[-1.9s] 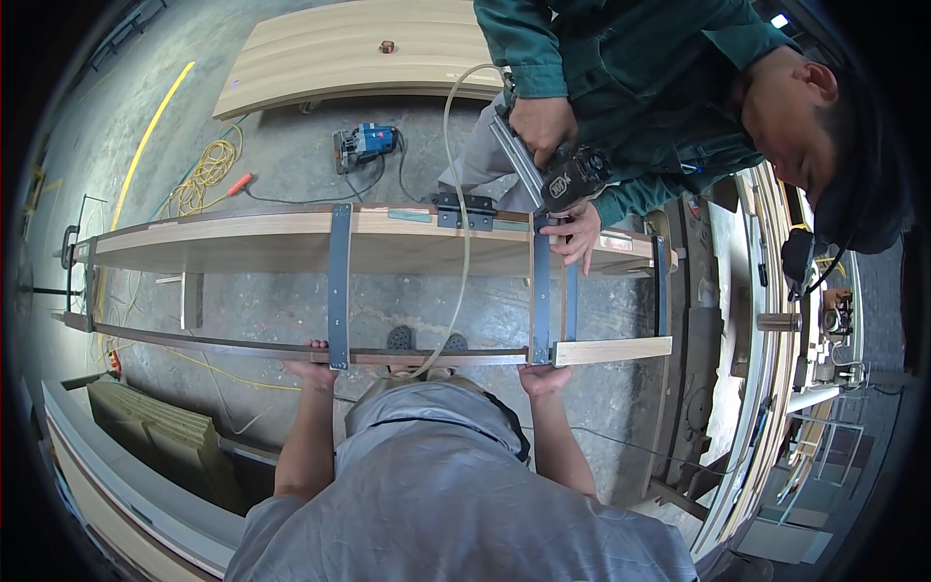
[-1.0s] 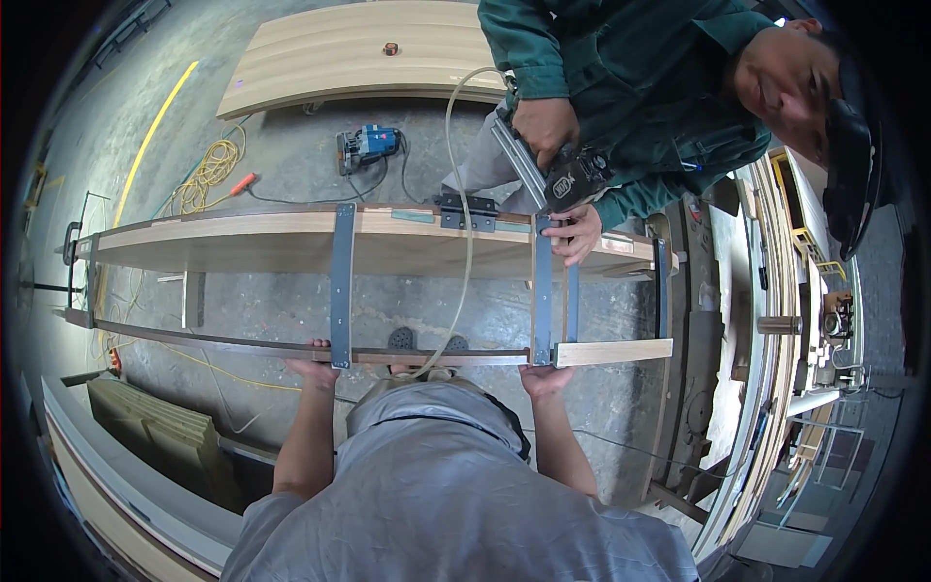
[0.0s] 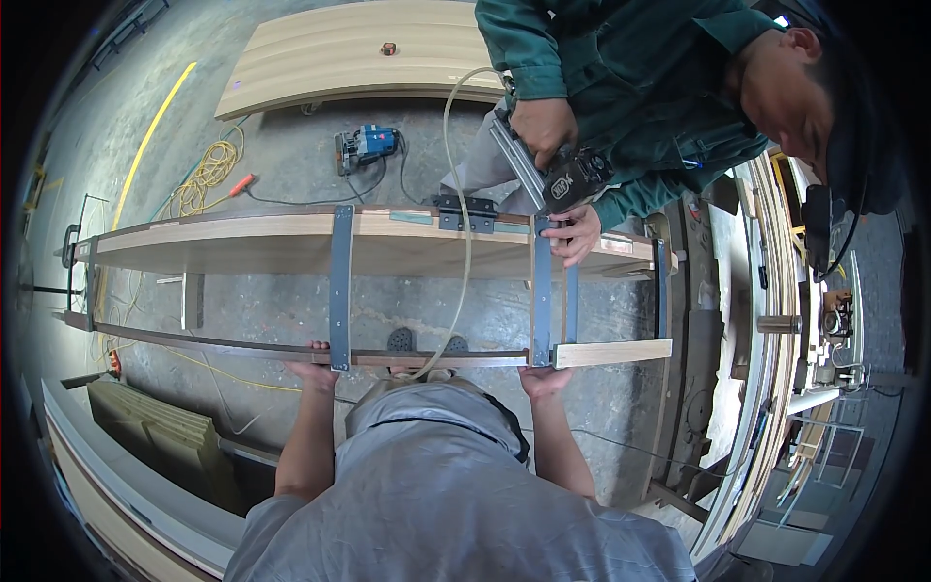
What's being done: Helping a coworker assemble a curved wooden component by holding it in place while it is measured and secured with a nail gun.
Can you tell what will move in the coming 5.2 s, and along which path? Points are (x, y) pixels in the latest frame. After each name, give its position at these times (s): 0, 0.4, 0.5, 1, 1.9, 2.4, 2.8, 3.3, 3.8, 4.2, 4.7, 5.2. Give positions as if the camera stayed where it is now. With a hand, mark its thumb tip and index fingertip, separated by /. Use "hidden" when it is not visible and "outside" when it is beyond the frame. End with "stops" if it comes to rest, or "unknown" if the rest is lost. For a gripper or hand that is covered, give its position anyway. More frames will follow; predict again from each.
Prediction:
left hand: (275, 353)/(309, 344) (278, 348)/(308, 345) (277, 350)/(308, 344) (275, 353)/(308, 343) (279, 349)/(308, 345) (279, 349)/(308, 344) (276, 353)/(310, 343) (278, 352)/(311, 346) (279, 350)/(310, 345) (282, 351)/(311, 344) (281, 354)/(311, 345) (343, 377)/(334, 358)

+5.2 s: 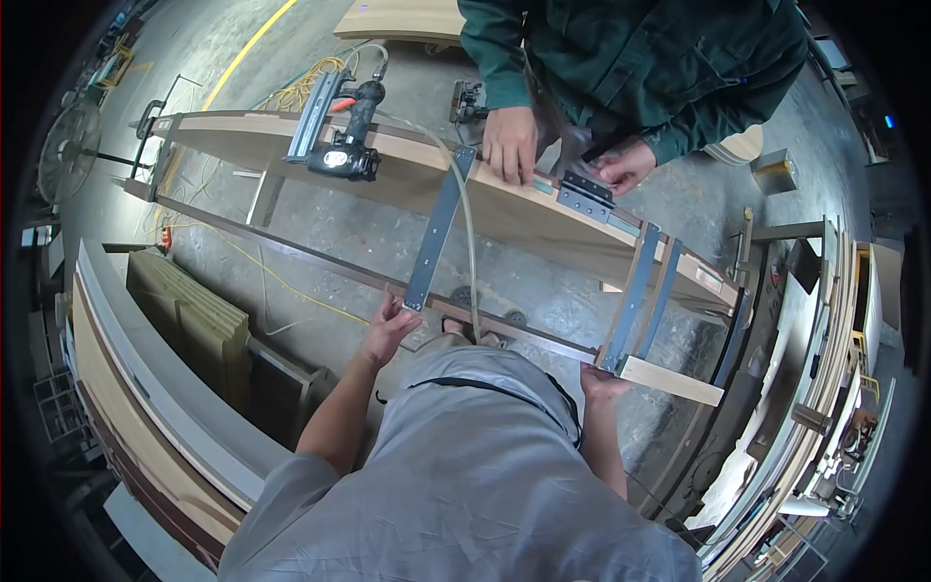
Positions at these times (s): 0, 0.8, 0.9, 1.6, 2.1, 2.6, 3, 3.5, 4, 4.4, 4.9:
dark gray metal-faced spacer strip with screws: (438, 228) (438, 228) (438, 228) (438, 228) (444, 222) (449, 223) (454, 226) (464, 225) (485, 234) (487, 238) (492, 240)
left hand: (406, 314)/(400, 293) (409, 307)/(401, 295) (407, 305)/(399, 295) (405, 314)/(394, 304) (437, 290)/(420, 260) (446, 294)/(426, 257) (448, 297)/(430, 260) (451, 296)/(434, 260) (468, 303)/(456, 266) (463, 314)/(455, 275) (459, 328)/(472, 300)

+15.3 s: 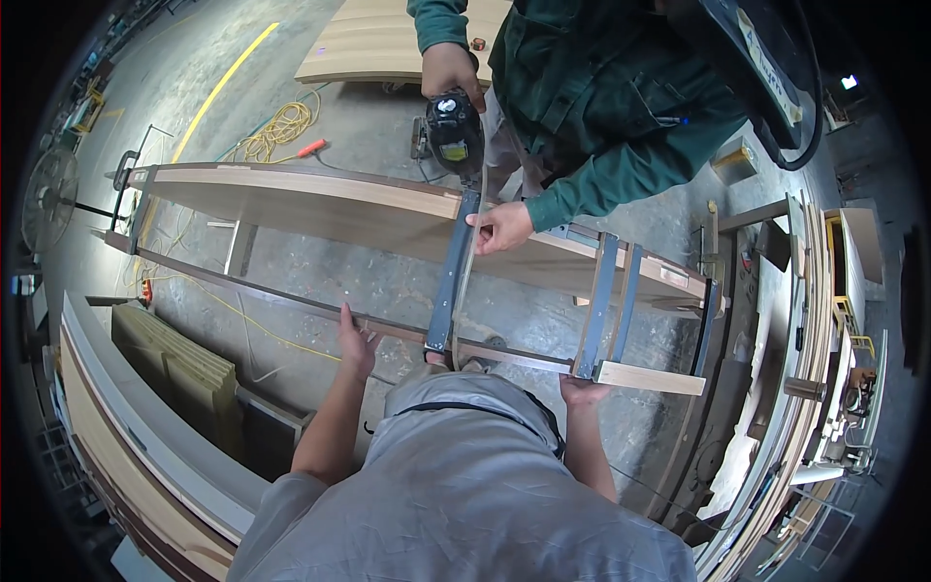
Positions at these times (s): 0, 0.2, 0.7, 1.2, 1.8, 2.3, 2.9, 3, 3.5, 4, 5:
left hand: (342, 307)/(351, 307) (345, 306)/(356, 306) (346, 305)/(353, 306) (345, 305)/(352, 307) (345, 306)/(352, 307) (341, 323)/(353, 321) (382, 369)/(376, 366) (382, 362)/(378, 358) (390, 362)/(387, 357) (338, 379)/(340, 380) (332, 344)/(334, 343)
right hand: (618, 368)/(597, 352) (617, 367)/(597, 351) (617, 368)/(598, 351) (616, 368)/(596, 351) (617, 368)/(596, 352) (618, 367)/(597, 351) (616, 369)/(597, 350) (615, 370)/(596, 351) (617, 371)/(597, 352) (612, 373)/(591, 356) (559, 381)/(534, 363)

